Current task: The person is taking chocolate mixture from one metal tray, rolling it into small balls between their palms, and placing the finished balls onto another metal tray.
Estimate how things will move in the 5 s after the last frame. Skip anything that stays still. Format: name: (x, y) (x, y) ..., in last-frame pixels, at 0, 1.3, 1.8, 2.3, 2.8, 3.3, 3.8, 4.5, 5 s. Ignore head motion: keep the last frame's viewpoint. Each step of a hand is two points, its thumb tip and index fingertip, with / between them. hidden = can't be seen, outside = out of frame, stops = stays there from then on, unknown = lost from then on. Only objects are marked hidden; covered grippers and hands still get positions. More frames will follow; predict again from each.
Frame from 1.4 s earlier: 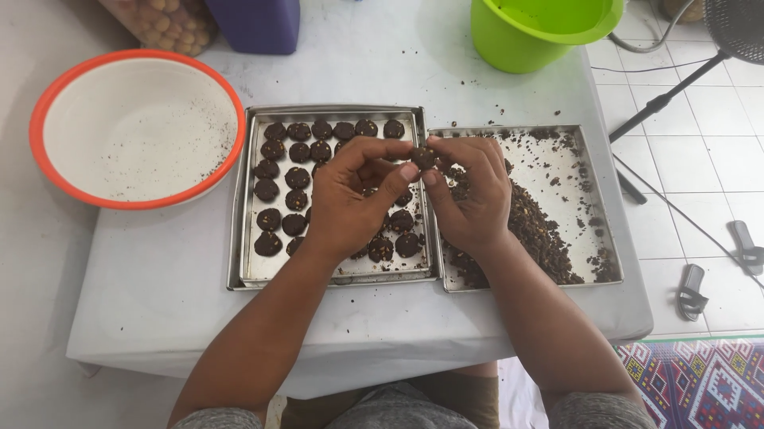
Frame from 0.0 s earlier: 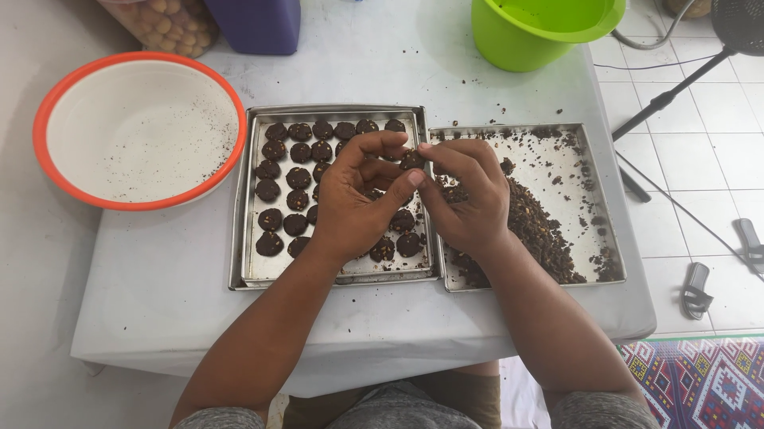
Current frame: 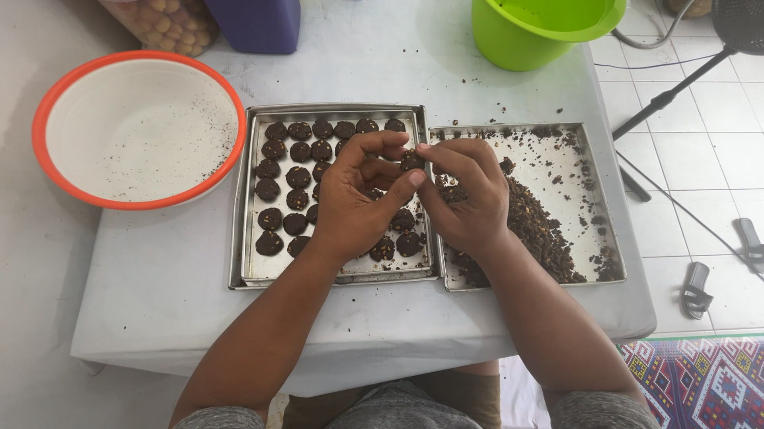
left hand: (416, 177)/(401, 144) (330, 135)/(375, 147) (286, 140)/(338, 165) (303, 141)/(351, 187) (308, 143)/(356, 187) (312, 141)/(359, 177) (312, 139)/(360, 173) (312, 136)/(348, 135) (319, 136)/(355, 140)
right hand: (420, 168)/(424, 142) (376, 196)/(354, 187) (388, 207)/(369, 202) (385, 204)/(366, 198) (395, 203)/(377, 195) (399, 199)/(383, 191) (393, 205)/(378, 190) (374, 219)/(363, 204) (377, 216)/(363, 203)

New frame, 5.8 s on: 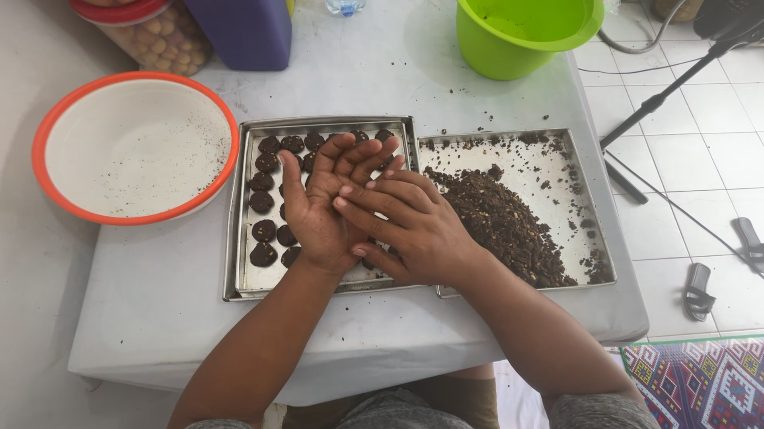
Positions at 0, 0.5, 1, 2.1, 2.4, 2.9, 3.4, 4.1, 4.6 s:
left hand: (278, 159)/(350, 138) (275, 158)/(347, 128) (266, 162)/(339, 124) (253, 164)/(323, 118) (256, 165)/(335, 119) (243, 164)/(321, 111) (258, 166)/(336, 119) (248, 168)/(317, 114) (274, 162)/(345, 124)
right hand: (350, 246)/(337, 208) (354, 269)/(334, 219) (352, 271)/(330, 216) (348, 272)/(325, 223) (359, 244)/(344, 196) (356, 242)/(343, 190) (361, 235)/(348, 185) (344, 274)/(323, 215) (346, 260)/(331, 197)

